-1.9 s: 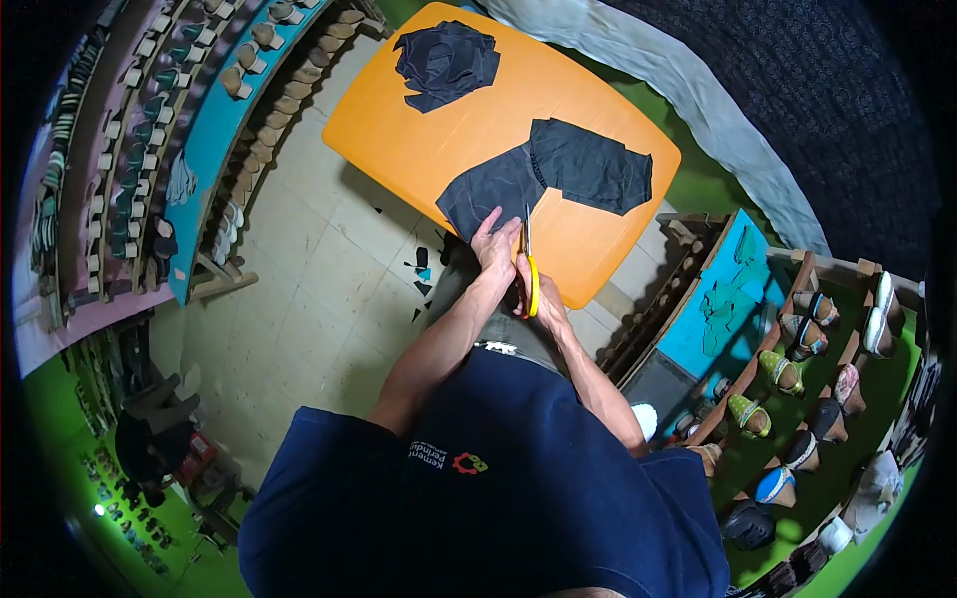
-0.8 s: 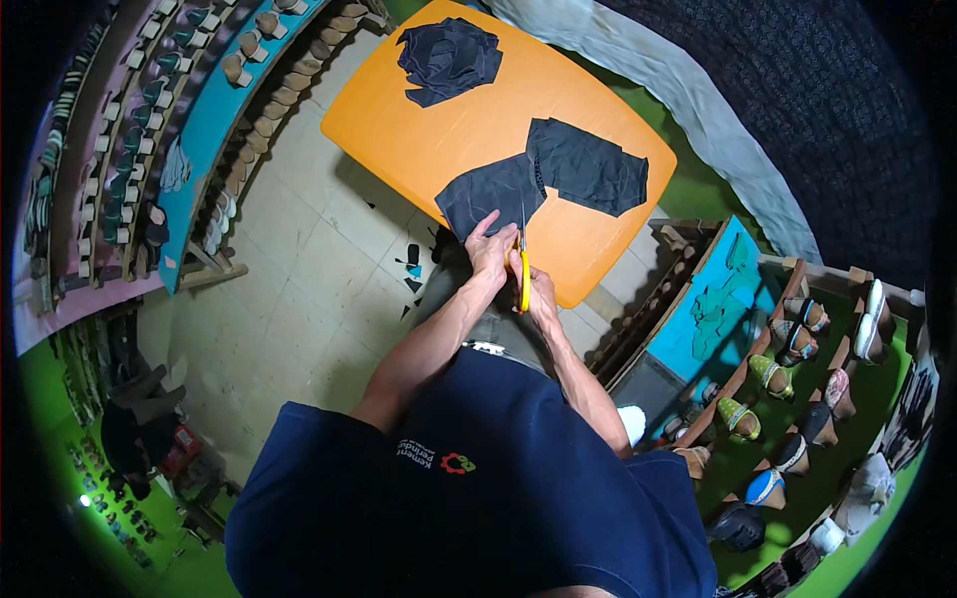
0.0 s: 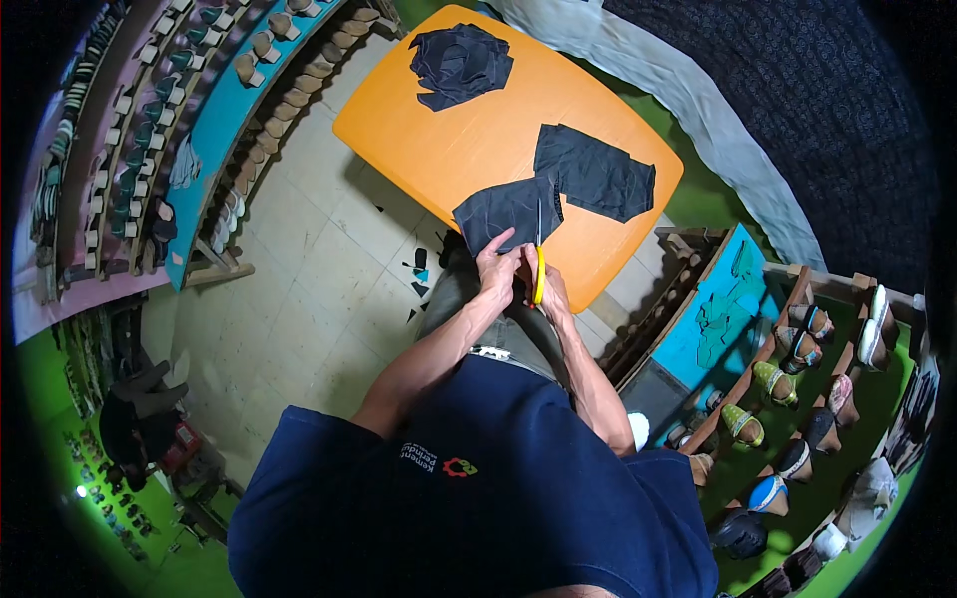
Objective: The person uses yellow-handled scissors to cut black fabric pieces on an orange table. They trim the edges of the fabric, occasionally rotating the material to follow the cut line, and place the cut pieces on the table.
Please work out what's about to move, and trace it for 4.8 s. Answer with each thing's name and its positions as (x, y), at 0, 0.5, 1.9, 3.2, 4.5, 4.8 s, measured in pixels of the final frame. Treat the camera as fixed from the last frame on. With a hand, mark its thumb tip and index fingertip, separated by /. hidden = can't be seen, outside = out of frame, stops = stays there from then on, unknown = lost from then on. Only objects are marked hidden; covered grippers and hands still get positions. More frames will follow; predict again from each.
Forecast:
yellow-handled scissors: (540, 257) (548, 265) (569, 241) (570, 250) (566, 219) (567, 216)
black fabric piece with marked lines: (507, 212) (519, 199) (529, 116) (511, 104) (529, 106) (528, 101)
left hand: (523, 246)/(512, 229) (522, 222)/(507, 196) (494, 159)/(482, 94) (473, 147)/(454, 63) (498, 168)/(487, 60) (501, 165)/(490, 55)
right hand: (530, 248)/(527, 281) (548, 261)/(537, 289) (565, 283)/(537, 259) (557, 300)/(545, 277) (547, 256)/(525, 233) (548, 249)/(531, 238)

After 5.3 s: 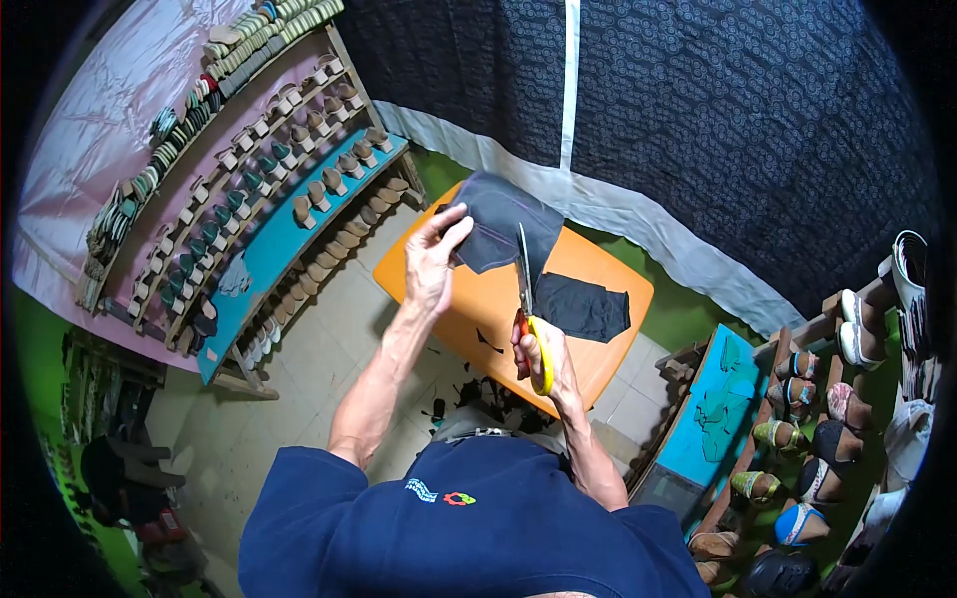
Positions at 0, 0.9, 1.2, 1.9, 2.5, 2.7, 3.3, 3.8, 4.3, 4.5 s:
yellow-handled scissors: (529, 315) (522, 316) (524, 320) (528, 331) (526, 335) (524, 340) stops
black fabric piece with marked lines: (504, 224) (494, 248) (488, 239) (488, 243) (492, 251) (488, 257) (493, 269) stops
left hand: (467, 231)/(461, 207) (494, 266)/(477, 231) (489, 261)/(487, 222) (483, 263)/(487, 223) (485, 274)/(491, 235) (479, 273)/(490, 239) (482, 289)/(498, 245) (476, 294)/(500, 260) (474, 288)/(495, 258) (476, 281)/(493, 256)
right hand: (518, 337)/(518, 343) (519, 330)/(507, 346) (514, 338)/(524, 352) (511, 357)/(545, 366) (509, 358)/(539, 367) (508, 364)/(528, 368) (509, 363)/(526, 367) (508, 361)/(522, 371) (515, 358)/(526, 374) (516, 357)/(527, 376)

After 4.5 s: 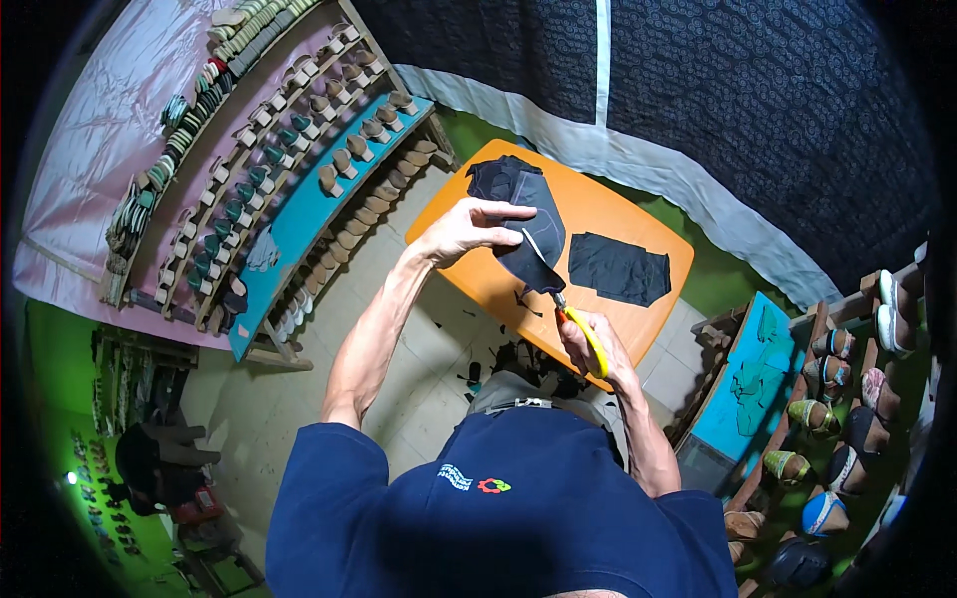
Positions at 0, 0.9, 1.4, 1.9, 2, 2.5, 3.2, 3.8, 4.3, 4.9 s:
yellow-handled scissors: (562, 305) (576, 311) (581, 309) (577, 307) (577, 306) (569, 313) (569, 310) (567, 299) (564, 285) (545, 279)
black fabric piece with marked lines: (531, 233) (559, 247) (557, 237) (557, 241) (556, 238) (543, 239) (539, 242) (544, 225) stops
left hand: (516, 243)/(532, 216) (542, 262)/(559, 223) (544, 248)/(553, 212) (541, 262)/(552, 220) (542, 262)/(552, 220) (527, 263)/(546, 231) (531, 259)/(543, 223) (539, 240)/(549, 204) (546, 231)/(556, 194) (537, 232)/(550, 194)
right hand: (559, 324)/(570, 344) (582, 322)/(573, 344) (587, 319)/(576, 342) (582, 318)/(574, 342) (583, 318)/(576, 342) (576, 322)/(574, 348) (571, 322)/(577, 347) (565, 308)/(567, 334) (557, 295)/(562, 324) (528, 282)/(534, 309)

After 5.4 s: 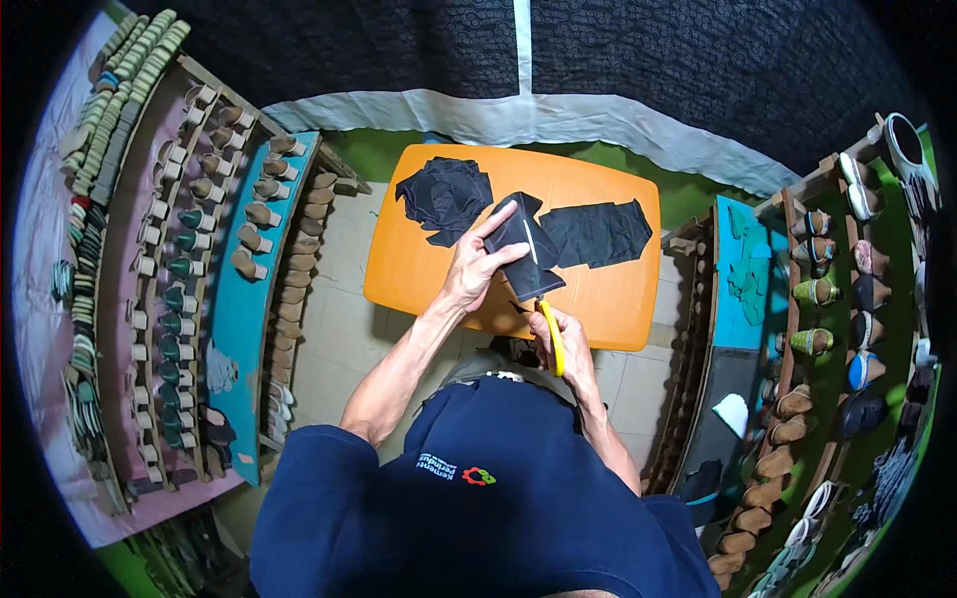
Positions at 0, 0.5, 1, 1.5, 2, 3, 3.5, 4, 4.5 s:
yellow-handled scissors: (543, 302) (542, 313) (546, 300) (584, 280) (582, 248) (522, 302) stops
black fabric piece with marked lines: (522, 247) (529, 273) (527, 275) (499, 243) (530, 282) (474, 222) (472, 234) (474, 227) (479, 230)
left hand: (525, 253)/(517, 207) (533, 280)/(527, 236) (533, 286)/(533, 244) (490, 249)/(507, 204) (504, 278)/(508, 249) (501, 237)/(488, 203) (497, 250)/(485, 216) (492, 248)/(485, 209) (496, 246)/(492, 212)
right hand: (530, 314)/(539, 336) (530, 319)/(533, 343) (536, 300)/(536, 326) (561, 281)/(560, 296) (537, 264)/(561, 260) (506, 312)/(513, 321) (510, 307)/(506, 326) (508, 312)/(520, 337) (511, 314)/(514, 331)

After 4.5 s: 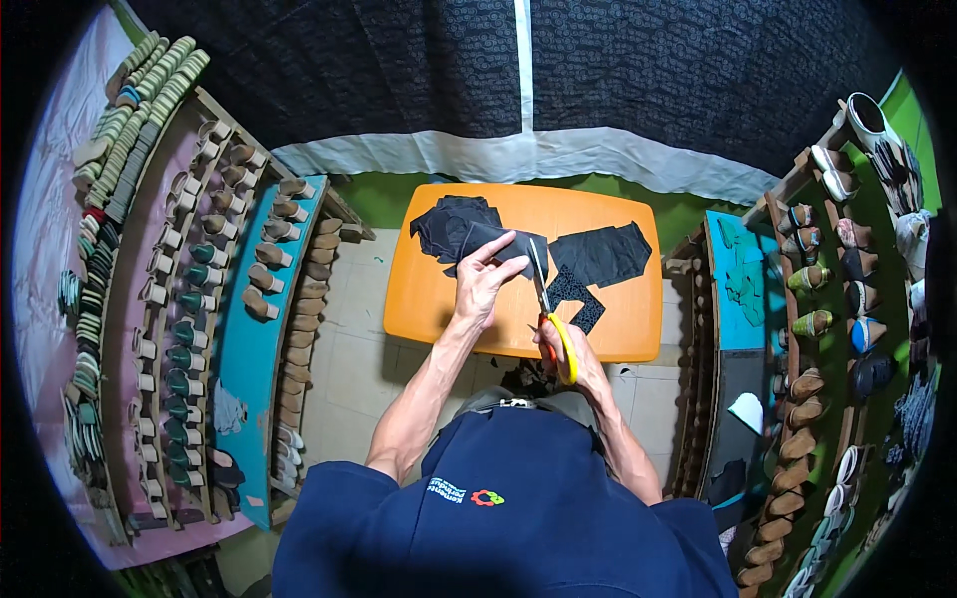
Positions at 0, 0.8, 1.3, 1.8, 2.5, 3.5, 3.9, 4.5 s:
yellow-handled scissors: (547, 314) (547, 306) (539, 303) (540, 332) (540, 331) (550, 335) (535, 335) (529, 335)
black fabric piece with marked lines: (504, 250) (505, 253) (501, 263) (489, 265) (495, 268) (481, 323) (473, 315) (480, 274)
left hand: (521, 263)/(513, 234) (523, 260)/(513, 236) (514, 260)/(507, 244) (509, 276)/(506, 246) (516, 283)/(513, 250) (483, 307)/(478, 299) (476, 301)/(473, 290) (495, 283)/(493, 244)
right hand: (541, 322)/(541, 342) (540, 312)/(542, 337) (530, 313)/(536, 338) (528, 343)/(539, 356) (527, 343)/(539, 358) (539, 344)/(545, 367) (528, 347)/(538, 368) (519, 350)/(534, 364)

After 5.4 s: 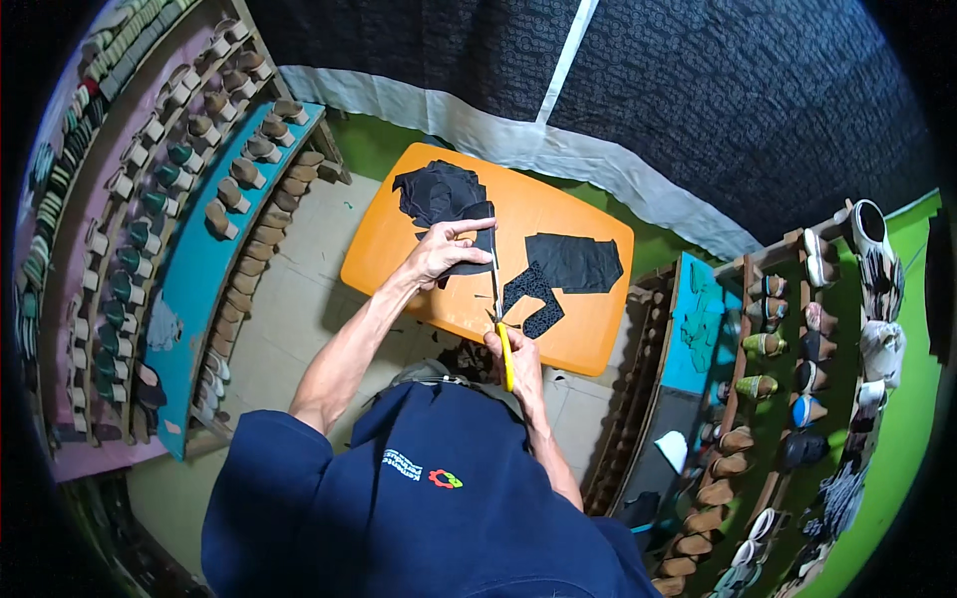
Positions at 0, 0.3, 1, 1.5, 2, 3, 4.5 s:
yellow-handled scissors: (499, 321) (503, 313) (507, 306) (510, 305) (513, 302) (521, 309) (554, 347)
black fabric piece with marked lines: (471, 242) (477, 248) (479, 248) (481, 252) (488, 252) (469, 257) (426, 205)
left hand: (485, 264)/(493, 225) (489, 272)/(497, 231) (501, 262)/(499, 227) (499, 257)/(500, 226) (503, 267)/(504, 233) (495, 296)/(498, 247) (424, 221)/(420, 216)
right hand: (483, 334)/(492, 351) (487, 323)/(494, 343) (491, 314)/(495, 330) (492, 315)/(497, 333) (494, 311)/(500, 326) (505, 315)/(505, 332) (545, 361)/(555, 367)

